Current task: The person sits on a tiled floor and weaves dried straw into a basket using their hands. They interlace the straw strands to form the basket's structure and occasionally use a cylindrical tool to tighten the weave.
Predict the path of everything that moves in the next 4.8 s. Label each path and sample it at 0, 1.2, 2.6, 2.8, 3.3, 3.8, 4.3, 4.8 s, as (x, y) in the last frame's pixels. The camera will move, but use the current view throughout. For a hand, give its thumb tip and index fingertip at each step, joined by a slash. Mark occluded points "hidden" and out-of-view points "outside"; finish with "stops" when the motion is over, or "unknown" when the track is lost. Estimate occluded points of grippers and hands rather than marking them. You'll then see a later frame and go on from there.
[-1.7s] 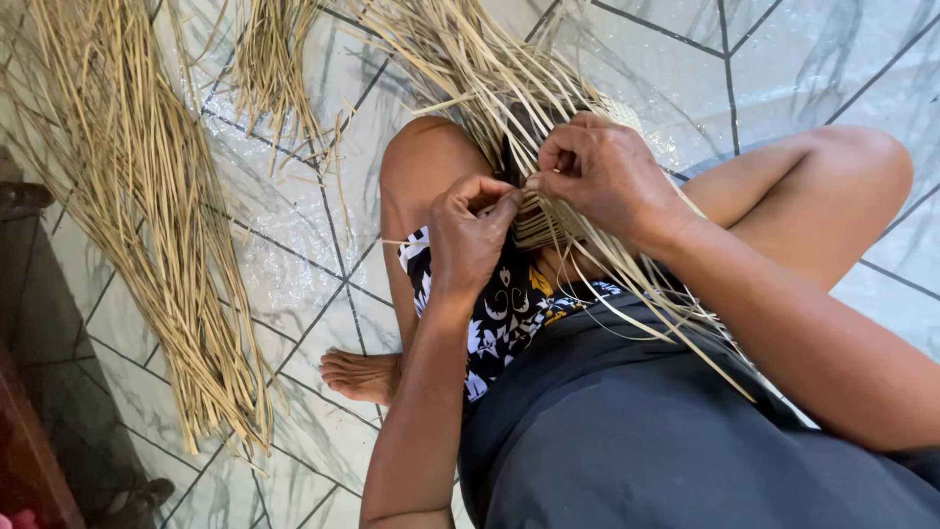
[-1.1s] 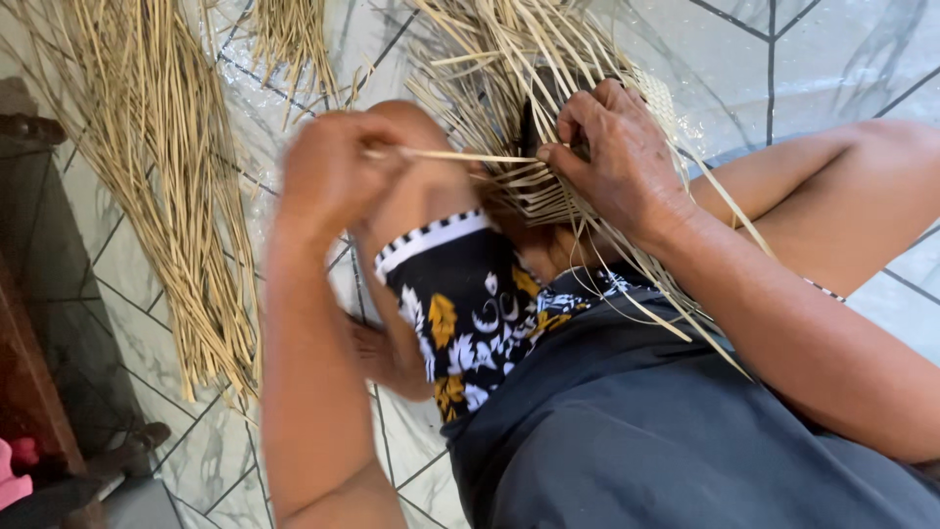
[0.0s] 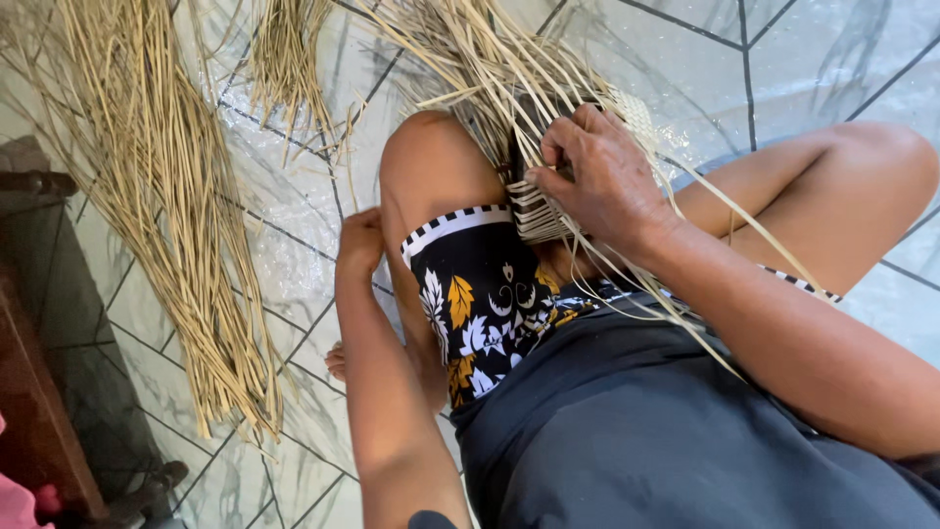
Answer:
partly woven straw basket on a dark mold: (573, 165) (572, 166) (594, 168) (593, 172) (601, 170) stops
left hand: (386, 226)/(400, 214) (534, 186)/(529, 177) (570, 208)/(530, 104) (599, 166)/(570, 116) (608, 154)/(551, 94) (609, 145)/(570, 100) (633, 121)/(595, 111) (748, 296)/(782, 211)
right hand: (536, 176)/(556, 160) (547, 183)/(528, 169) (660, 99)/outside (632, 137)/(630, 111) (617, 107)/(618, 103) (634, 139)/(636, 109) (642, 141)/(638, 105) (651, 145)/(559, 134)

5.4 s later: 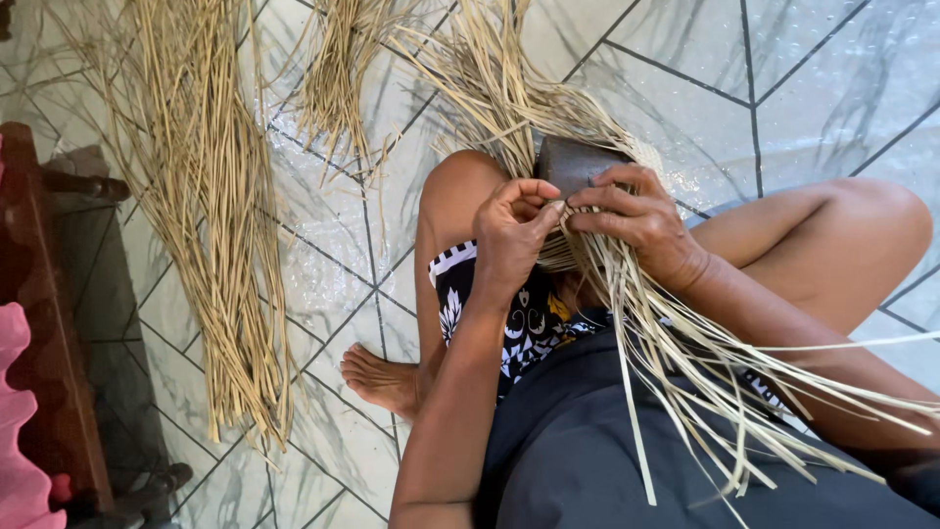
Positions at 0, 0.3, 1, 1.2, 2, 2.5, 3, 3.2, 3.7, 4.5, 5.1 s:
left hand: (565, 205)/(557, 189) (555, 207)/(548, 200) (551, 203)/(554, 196) (557, 199)/(558, 196) (558, 195)/(565, 178) (573, 193)/(571, 186) (571, 193)/(579, 180) (576, 195)/(580, 187) (571, 197)/(584, 172) (586, 194)/(587, 168) (593, 196)/(598, 176)
right hand: (582, 230)/(568, 221) (582, 237)/(569, 226) (575, 212)/(566, 191) (575, 233)/(579, 227) (582, 207)/(573, 196) (594, 229)/(590, 219) (597, 204)/(590, 183) (600, 219)/(594, 193) (600, 215)/(594, 197) (599, 191)/(595, 172) (623, 197)/(611, 184)

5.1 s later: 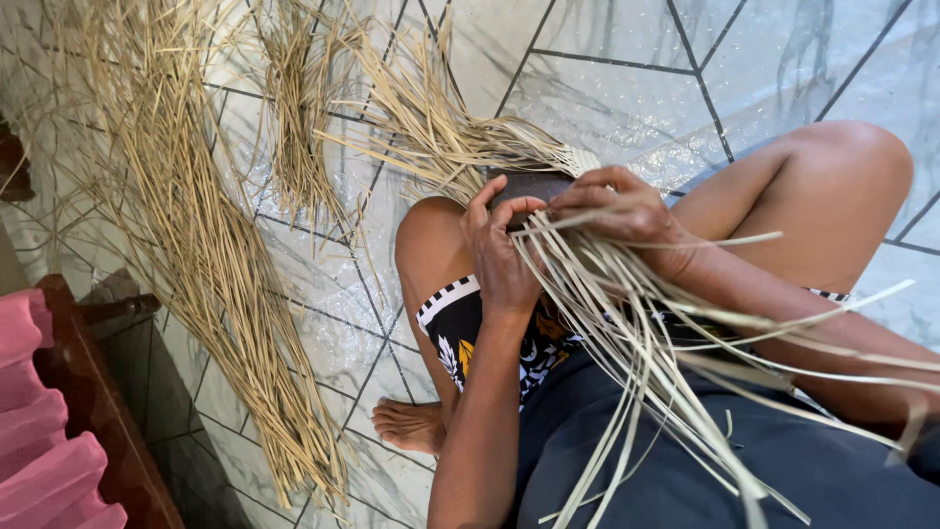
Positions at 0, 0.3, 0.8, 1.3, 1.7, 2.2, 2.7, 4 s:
left hand: (542, 225)/(541, 207) (546, 219)/(540, 204) (554, 217)/(544, 202) (557, 207)/(547, 200) (560, 208)/(546, 200) (555, 207)/(551, 194) (557, 201)/(547, 189) (561, 205)/(557, 188)
right hand: (564, 226)/(548, 219) (541, 216)/(531, 190) (559, 211)/(552, 192) (555, 208)/(542, 192) (579, 230)/(567, 217) (568, 215)/(566, 194) (581, 210)/(571, 192) (593, 235)/(585, 203)

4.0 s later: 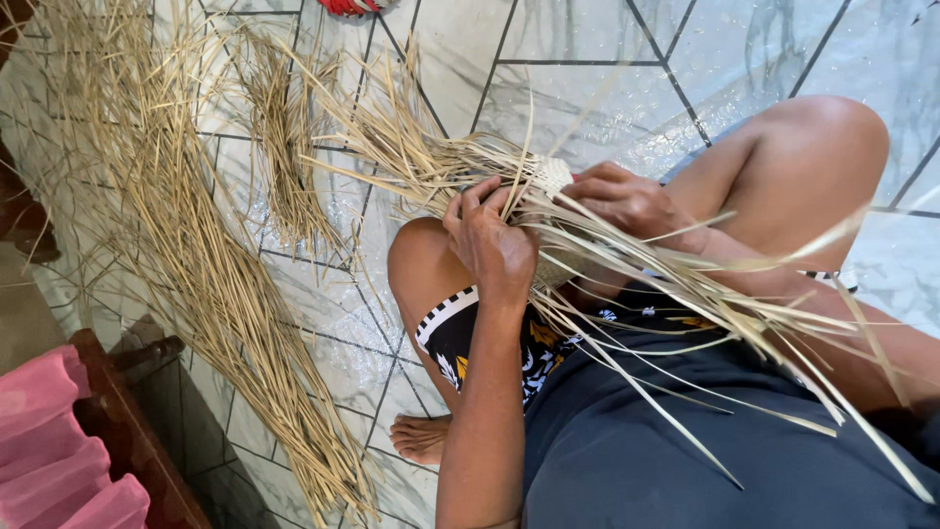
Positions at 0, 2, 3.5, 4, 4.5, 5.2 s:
partly woven straw basket on a dark mold: (532, 217) (521, 216) (510, 218) (529, 217) (521, 220) (519, 225)
left hand: (535, 214)/(529, 198) (555, 243)/(546, 194) (570, 321)/(549, 287) (504, 301)/(512, 291) (482, 260)/(471, 238) (480, 258)/(480, 246)

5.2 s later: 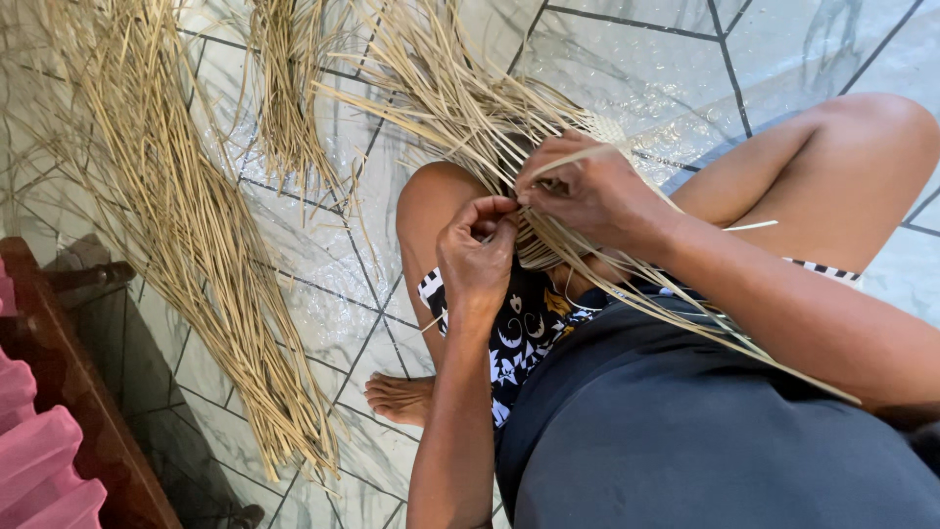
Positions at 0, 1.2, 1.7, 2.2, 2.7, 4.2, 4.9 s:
left hand: (514, 220)/(515, 207) (317, 212)/(313, 210) (372, 250)/(371, 245) (382, 240)/(374, 236) (511, 205)/(504, 198) (517, 220)/(513, 204) (520, 211)/(503, 201)
right hand: (524, 198)/(515, 196) (552, 240)/(543, 245) (546, 236)/(536, 240) (567, 232)/(548, 228) (654, 211)/(608, 158) (517, 205)/(517, 193) (547, 244)/(538, 244)

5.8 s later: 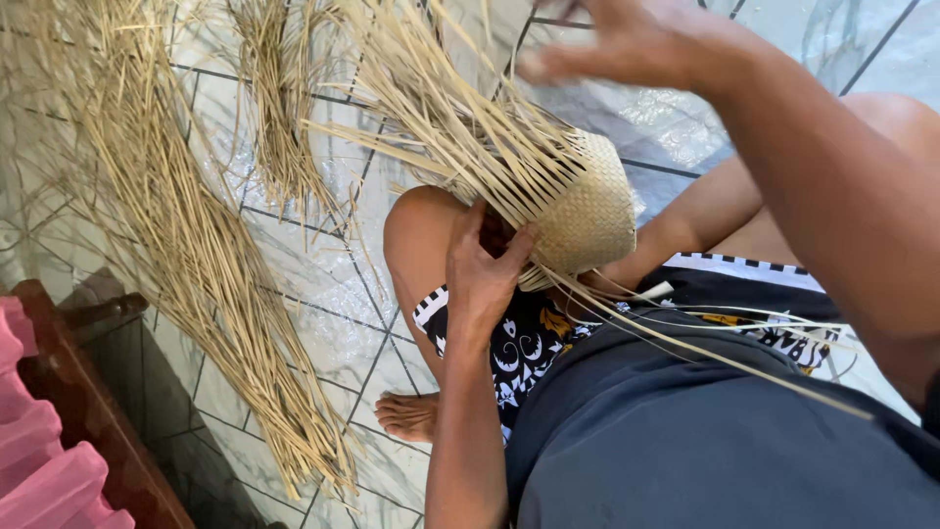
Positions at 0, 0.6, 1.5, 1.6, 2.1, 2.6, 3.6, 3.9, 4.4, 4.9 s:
left hand: (533, 223)/(487, 191) (540, 220)/(499, 183) (542, 227)/(500, 187) (547, 225)/(503, 184) (544, 225)/(500, 179) (542, 225)/(491, 183) (519, 266)/(473, 209) (519, 219)/(484, 194) (542, 208)/(470, 181) (547, 198)/(463, 176)

